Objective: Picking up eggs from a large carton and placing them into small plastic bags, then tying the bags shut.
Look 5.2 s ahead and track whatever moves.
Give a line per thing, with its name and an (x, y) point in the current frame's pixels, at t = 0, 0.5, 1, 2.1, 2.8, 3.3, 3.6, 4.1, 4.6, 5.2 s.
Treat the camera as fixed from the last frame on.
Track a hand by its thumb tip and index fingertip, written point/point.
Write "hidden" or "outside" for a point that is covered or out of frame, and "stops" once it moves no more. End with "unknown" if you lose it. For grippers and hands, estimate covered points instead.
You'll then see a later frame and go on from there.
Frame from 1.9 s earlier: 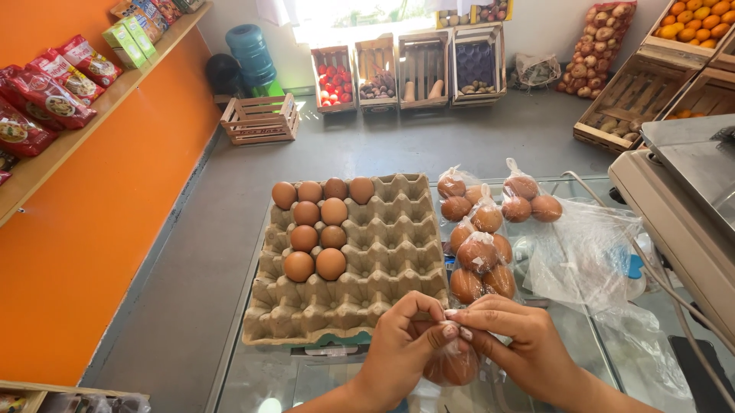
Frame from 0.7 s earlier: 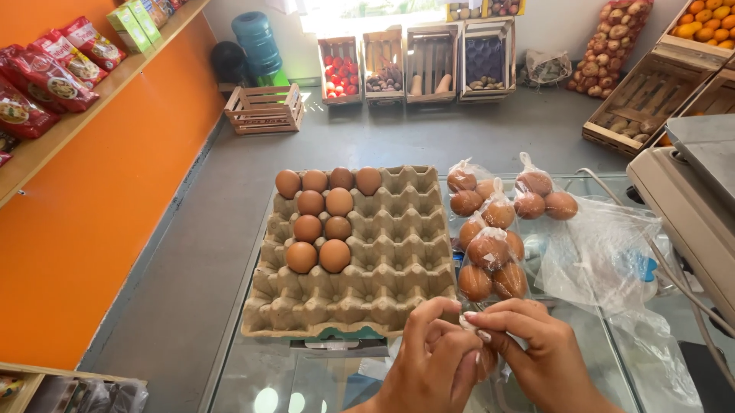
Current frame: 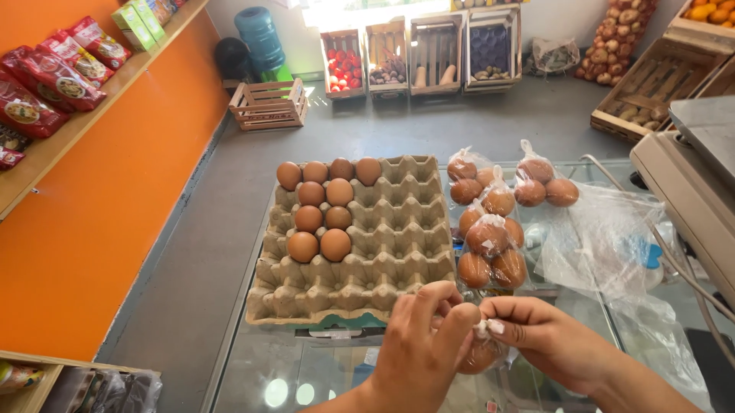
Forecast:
small plastic bag of brown eggs: (480, 351) (475, 350) (472, 346) (547, 306) (553, 217) stops
small clear plastic bag: (595, 236) (595, 236) (595, 236) (595, 236) (595, 236) (595, 236) (595, 236) (591, 236) (554, 217) (381, 284)
left hand: (460, 316)/(467, 317) (465, 306)/(472, 323) (450, 334)/(460, 346) (364, 283)/(365, 277) (349, 272)/(353, 269) (353, 271)/(356, 268) (357, 270)/(360, 268) (359, 274)/(361, 271) (355, 276)/(360, 274) (341, 273)/(325, 230)
right hand: (486, 324)/(484, 335) (493, 319)/(472, 315) (494, 304)/(482, 286) (580, 265)/(566, 262) (552, 172)/(549, 182) (611, 227)/(645, 221) (606, 240)/(664, 233) (636, 236)/(644, 204) (633, 193)/(645, 147) (447, 276)/(431, 230)

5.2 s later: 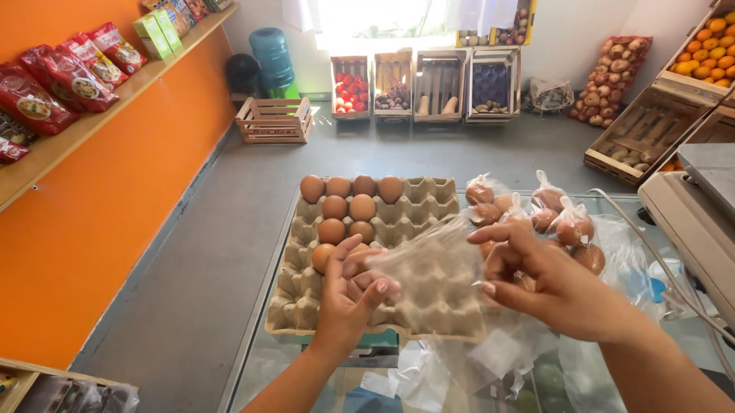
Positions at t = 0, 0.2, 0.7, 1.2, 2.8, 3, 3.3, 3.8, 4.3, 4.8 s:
small clear plastic bag: (442, 287) (451, 284) (483, 291) (491, 290) hidden (589, 346) (526, 353) (545, 339) (442, 285) (393, 263)
left hand: (380, 280)/(361, 240) (400, 263)/(397, 258) (466, 253)/(464, 253) (464, 250)/(454, 258) unknown
right hand: (485, 289)/(470, 244) (485, 285)/(474, 257) (482, 292)/(481, 255) (526, 309)/(532, 288) (597, 375)/(612, 385) (609, 361)/(624, 382) (541, 382)/(526, 388) (550, 387)/(571, 398) (486, 299)/(469, 290) (393, 191)/(377, 184)

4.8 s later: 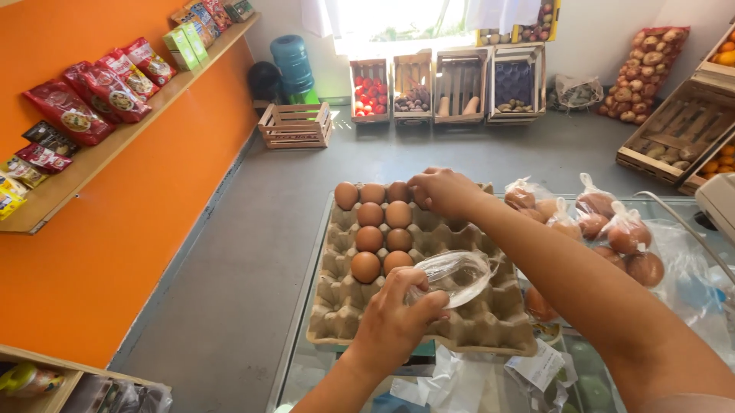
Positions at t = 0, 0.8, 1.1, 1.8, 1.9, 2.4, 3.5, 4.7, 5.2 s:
small clear plastic bag: (452, 281) (442, 306) (439, 302) (437, 288) (437, 288) (430, 286) (435, 292) (434, 287) (432, 286)
brown egg: (421, 196) (434, 267) (435, 284) (437, 290) (437, 290) (434, 289) (438, 304) stops
brown egg: (399, 192) (399, 192) (399, 192) (399, 192) (399, 192) (399, 185) (415, 301) (404, 305) (405, 303)
brown egg: (399, 240) (399, 240) (399, 240) (399, 240) (399, 240) (399, 240) (399, 240) (405, 242) (422, 239)
left hand: (442, 301)/(438, 302) (443, 305)/(418, 295) (449, 308)/(411, 297) (443, 305)/(420, 292) (443, 304)/(422, 286) (442, 307)/(409, 263) (428, 288)/(421, 277) (431, 298)/(409, 270) (428, 287)/(418, 281)
right hand: (429, 199)/(412, 192) (445, 280)/(429, 254) (449, 292)/(428, 273) (435, 199)/(415, 196) (417, 192)/(405, 183) (399, 188)/(400, 172) (442, 305)/(426, 277) (411, 251)/(390, 237) (430, 250)/(417, 220)

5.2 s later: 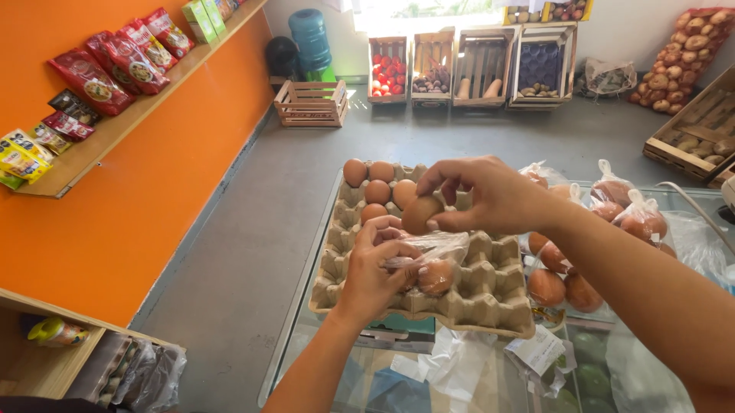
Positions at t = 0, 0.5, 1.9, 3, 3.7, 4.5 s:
small clear plastic bag: (431, 262) (424, 274) (425, 261) (434, 273) (460, 260) (510, 390)
brown egg: (423, 215) (424, 252) (426, 266) hidden hidden hidden
left hand: (427, 263)/(417, 256) (435, 274)/(403, 256) (398, 248)/(389, 242) (413, 256)/(413, 260) (448, 271)/(456, 290) (511, 340)/(505, 340)
right hand: (430, 225)/(419, 195) (430, 262)/(425, 241) (461, 258)/(464, 239) (461, 273)/(468, 298) (471, 254)/(448, 261) (513, 353)/(529, 376)

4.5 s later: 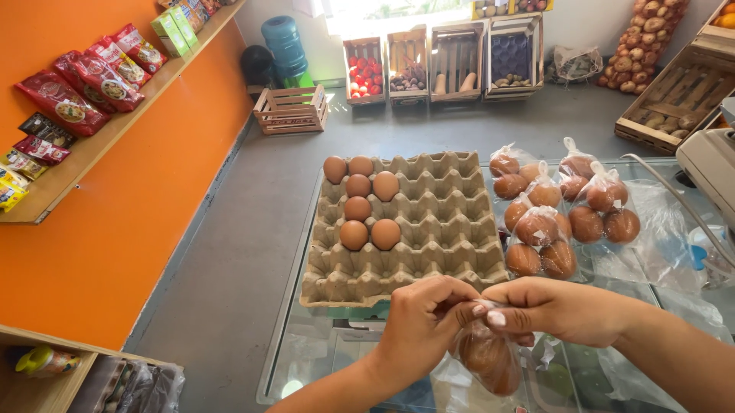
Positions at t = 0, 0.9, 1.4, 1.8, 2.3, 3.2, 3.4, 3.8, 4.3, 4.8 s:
small clear plastic bag: (486, 349) (479, 322) (477, 322) (477, 319) (472, 319) (482, 327) (482, 327) (485, 326) (477, 329) (480, 331)
left hand: (483, 302)/(477, 304) (466, 273)/(460, 276) (467, 276)/(464, 277) (468, 272)/(463, 273) (459, 272)/(459, 276) (468, 293)/(452, 275) (465, 294)/(454, 277) (471, 281)/(471, 289) (464, 282)/(465, 287) (467, 285)/(467, 295)
right hand: (486, 315)/(503, 335) (473, 272)/(487, 294) (478, 269)/(473, 277) (475, 273)/(465, 265) (479, 288)/(467, 276) (479, 283)/(472, 293) (477, 284)/(474, 296) (477, 289)/(473, 298) (477, 288)/(470, 292) (480, 292)/(482, 303)

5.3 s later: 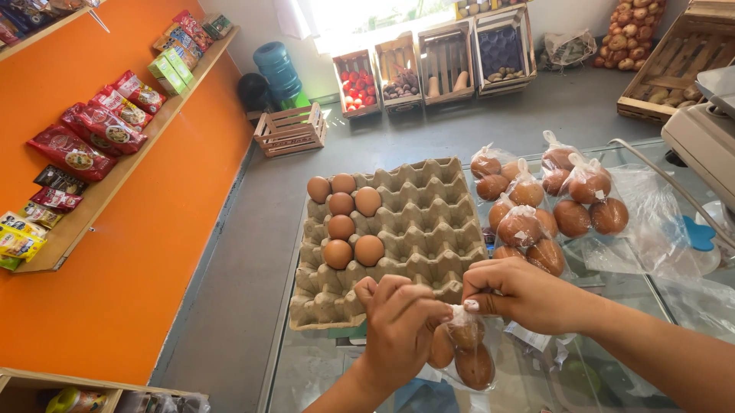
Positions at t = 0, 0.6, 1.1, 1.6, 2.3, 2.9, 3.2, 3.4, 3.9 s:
small clear plastic bag: (463, 348) (468, 340) (474, 346) (467, 348) (479, 376) (494, 344) (519, 330) (525, 297) (544, 281)
left hand: (437, 300)/(446, 313) (436, 321)/(439, 326) (464, 338)/(433, 335) (450, 345)/(425, 354) (479, 331)/(445, 359) (542, 380)/(472, 392) (282, 288)/(213, 238) (186, 309)/(131, 269) (163, 299)/(148, 286)
right hand: (461, 303)/(480, 312) (474, 299)/(494, 307) (475, 311)/(491, 320) (462, 311)/(480, 321) (474, 346)/(451, 345) (506, 364)/(486, 365) (534, 307)/(504, 303) (547, 275)/(522, 268) (571, 250)/(558, 240)

